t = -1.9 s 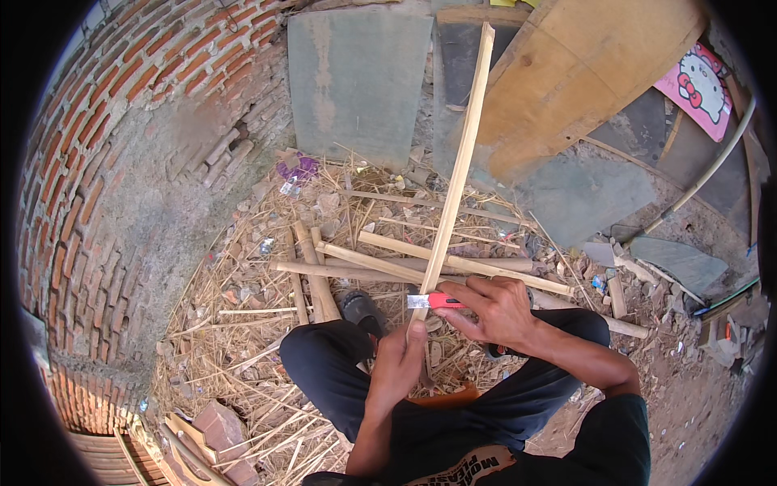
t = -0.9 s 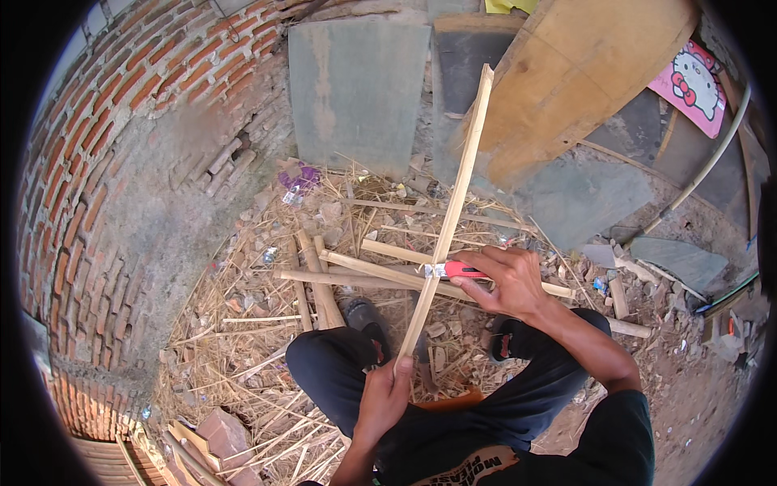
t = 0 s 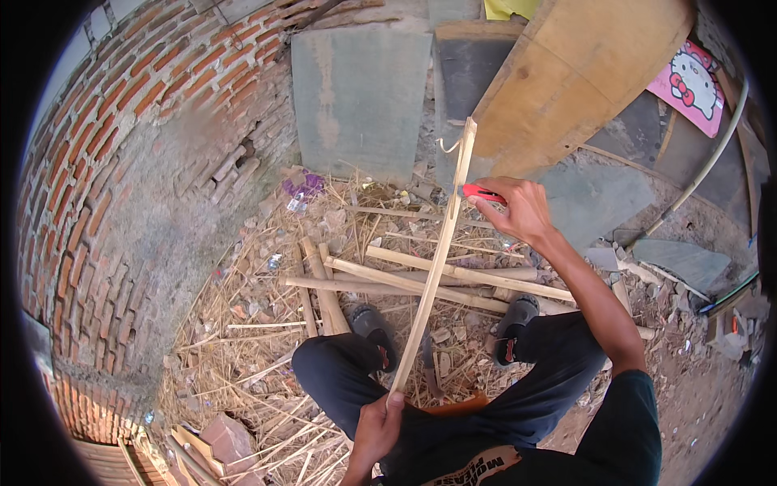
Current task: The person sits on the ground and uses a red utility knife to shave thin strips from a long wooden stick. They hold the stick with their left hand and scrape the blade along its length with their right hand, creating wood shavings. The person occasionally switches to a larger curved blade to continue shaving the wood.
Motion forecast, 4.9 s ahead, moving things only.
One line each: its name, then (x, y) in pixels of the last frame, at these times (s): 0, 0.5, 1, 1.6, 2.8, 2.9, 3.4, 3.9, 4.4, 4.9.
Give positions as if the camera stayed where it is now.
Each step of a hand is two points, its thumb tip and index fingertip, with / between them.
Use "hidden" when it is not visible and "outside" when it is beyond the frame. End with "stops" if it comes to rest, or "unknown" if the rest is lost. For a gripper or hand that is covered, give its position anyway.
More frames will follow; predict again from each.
long flat bamboo stick: (437, 267) (430, 270) (422, 274) (427, 294) (473, 262) (473, 262) (458, 249) (465, 231) (463, 239) (459, 277)
red utility knife: (481, 193) (473, 186) (465, 184) (517, 144) (513, 243) (512, 243) (495, 266) (450, 316) (463, 293) (499, 220)
left hand: (397, 392)/(401, 408) (390, 398)/(393, 418) (388, 396)/(392, 417) (378, 409)/(370, 430) (395, 372)/(418, 367) (394, 366)/(415, 357) (421, 340)/(431, 361) (431, 330)/(434, 344) (429, 337)/(428, 350) (414, 383)/(415, 395)
right hand: (476, 199)/(479, 186) (465, 192)/(470, 182) (460, 192)/(467, 181) (508, 144)/(516, 142) (487, 239)/(487, 258) (486, 242)/(485, 260) (485, 278)/(487, 265) (448, 328)/(450, 304) (463, 305)/(467, 284) (494, 227)/(496, 216)

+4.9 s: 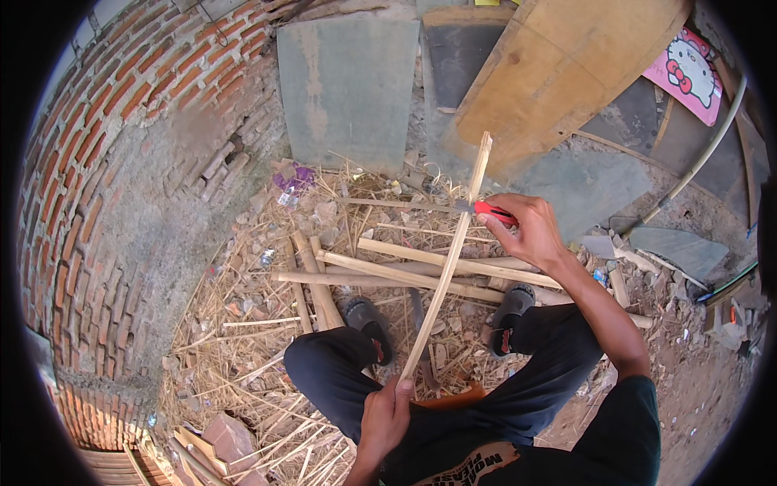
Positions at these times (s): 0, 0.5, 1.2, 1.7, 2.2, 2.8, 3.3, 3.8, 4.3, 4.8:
long flat bamboo stick: (448, 270) (416, 298) (447, 232) (457, 229) (462, 230) (462, 245) (461, 268) (440, 289) (431, 288) (392, 299)
red utility knife: (488, 210) (524, 186) (449, 311) (438, 324) (444, 322) (466, 286) (501, 215) (499, 183) (487, 183) (537, 173)
left hand: (405, 379)/(407, 391) (380, 399)/(386, 417) (415, 340)/(414, 350) (424, 335)/(421, 337) (426, 337)/(421, 342) (422, 355)/(415, 362) (412, 384)/(408, 389) (396, 397)/(391, 410) (390, 397)/(388, 409) (364, 399)/(377, 420)
right hand: (482, 218)/(485, 206) (518, 199)/(526, 200) (444, 325)/(450, 306) (438, 338)/(442, 317) (445, 334)/(448, 312) (463, 299)/(468, 279) (497, 225)/(500, 211) (492, 190)/(496, 181) (479, 190)/(485, 181) (533, 168)/(540, 173)

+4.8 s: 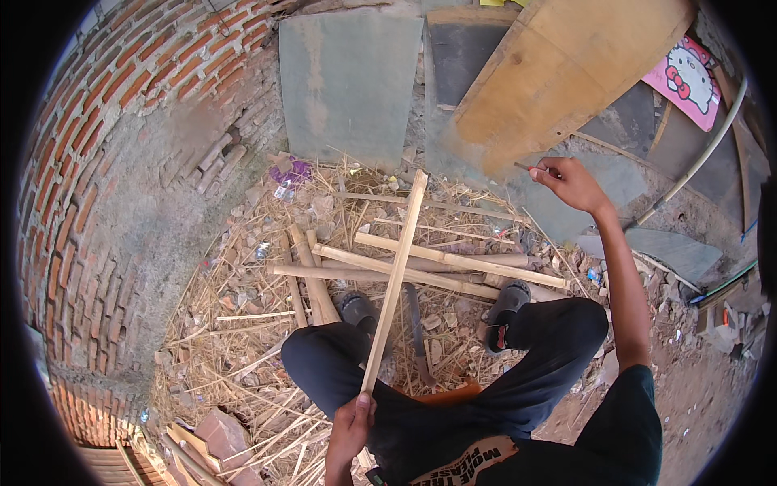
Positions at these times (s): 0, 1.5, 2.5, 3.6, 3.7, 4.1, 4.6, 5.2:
long flat bamboo stick: (392, 292) (460, 224) (449, 259) (437, 243) (442, 238) (453, 231) stops
red utility knife: (538, 170) (449, 305) (490, 204) (473, 292) (458, 309) (447, 321) stops
left hand: (363, 393)/(375, 414) (421, 331)/(426, 355) (407, 372)/(410, 392) (400, 345)/(420, 361) (407, 344)/(422, 362) (417, 344)/(428, 357) (433, 345)/(426, 332) (432, 349)/(429, 341)
right hand: (535, 165)/(541, 171) (447, 315)/(456, 296) (486, 208)/(490, 195) (466, 303)/(471, 285) (454, 322)/(460, 302) (443, 336)/(446, 312) (444, 336)/(448, 311) (449, 330)/(455, 306)

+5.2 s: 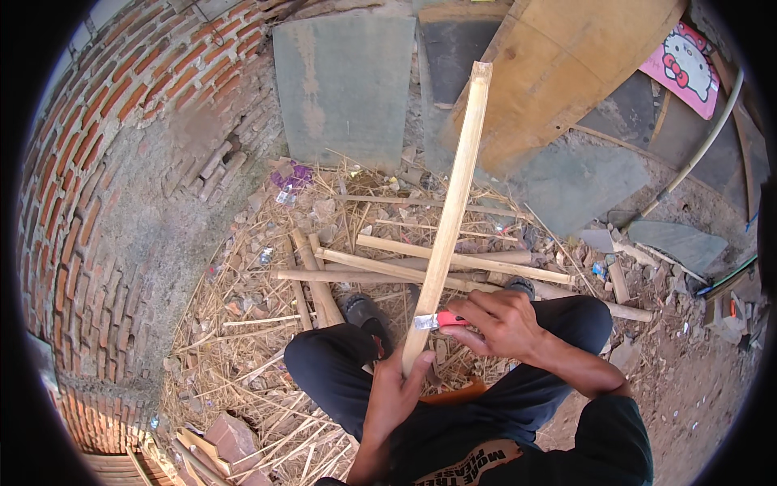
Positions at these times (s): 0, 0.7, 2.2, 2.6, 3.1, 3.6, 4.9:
long flat bamboo stick: (448, 231) (444, 250) (383, 263) (427, 236) (446, 225) (450, 231) (437, 246)
red utility knife: (447, 320) (460, 294) (527, 214) (460, 297) (440, 327) (451, 309) (467, 297)
left hand: (430, 351)/(428, 343) (425, 367)/(424, 368) (380, 367)/(384, 372) (414, 348)/(407, 350) (427, 346)/(424, 334) (427, 351)/(432, 350) (421, 345)/(418, 341)
right hand: (447, 332)/(452, 308) (457, 305)/(465, 287) (529, 224)/(535, 221) (454, 310)/(460, 288) (438, 343)/(440, 317) (448, 325)/(453, 302) (462, 307)/(470, 288)

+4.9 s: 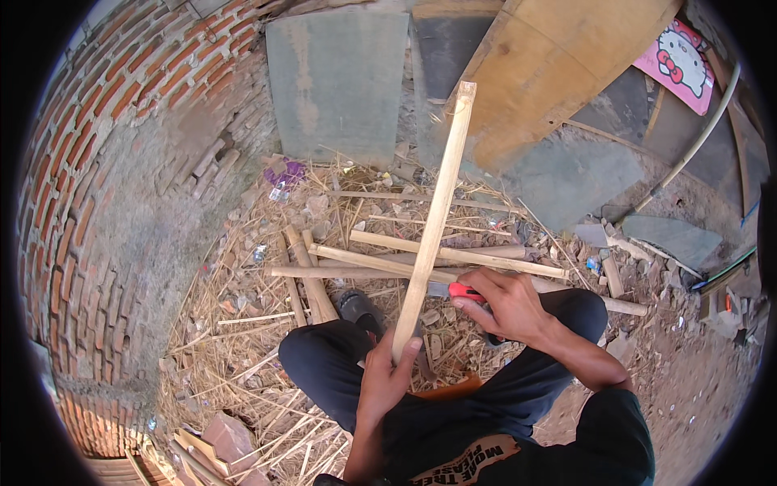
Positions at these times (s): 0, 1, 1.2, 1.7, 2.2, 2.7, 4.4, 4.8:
long flat bamboo stick: (431, 239) (456, 242) (454, 262) (454, 287) (403, 268) (425, 235) (433, 245) (443, 269)
red utility knife: (461, 290) (478, 260) (488, 246) (523, 168) (511, 228) (449, 304) (445, 297) (485, 214)
left hand: (416, 340)/(412, 336) (431, 349)/(424, 344) (429, 364)/(421, 365) (419, 398)/(414, 393) (393, 368)/(389, 362) (412, 343)/(417, 341) (419, 349)/(413, 345) (420, 375)/(413, 375)
right hand: (457, 301)/(464, 282) (468, 278)/(475, 260) (483, 256)/(489, 242) (519, 170)/(523, 166) (513, 235)/(517, 230) (446, 318)/(448, 297) (442, 309)/(448, 292) (480, 226)/(486, 215)

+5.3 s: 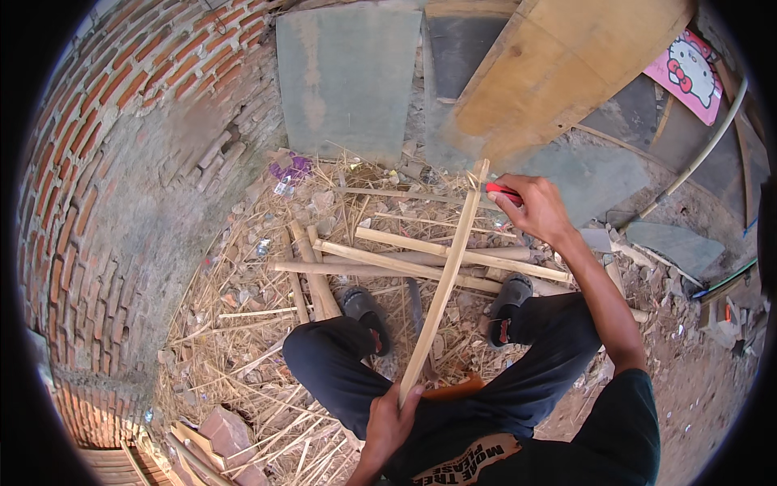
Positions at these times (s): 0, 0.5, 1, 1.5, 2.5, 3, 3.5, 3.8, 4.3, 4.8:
long flat bamboo stick: (446, 286) (444, 285) (441, 285) (443, 271) (443, 253) (444, 253) (448, 257) (451, 258) (450, 263) (456, 289)
red utility knife: (499, 190) (494, 187) (501, 185) (491, 218) (440, 321) (445, 315) (460, 295) (472, 279) (488, 244) (529, 182)
left hand: (417, 387)/(413, 387) (416, 386)/(411, 392) (412, 388)/(404, 384) (414, 378)/(402, 377) (428, 335)/(414, 338) (425, 333)/(414, 340) (426, 343)/(413, 351) (427, 348)/(416, 357) (423, 358)/(411, 364) (419, 386)/(414, 381)
right hand: (494, 195)/(498, 190) (490, 193)/(495, 185) (497, 188)/(495, 194) (487, 227)/(492, 215) (437, 335)/(443, 315) (442, 327)/(448, 309) (455, 309)/(462, 290) (468, 293)/(473, 272) (485, 257)/(490, 238) (522, 187)/(526, 179)

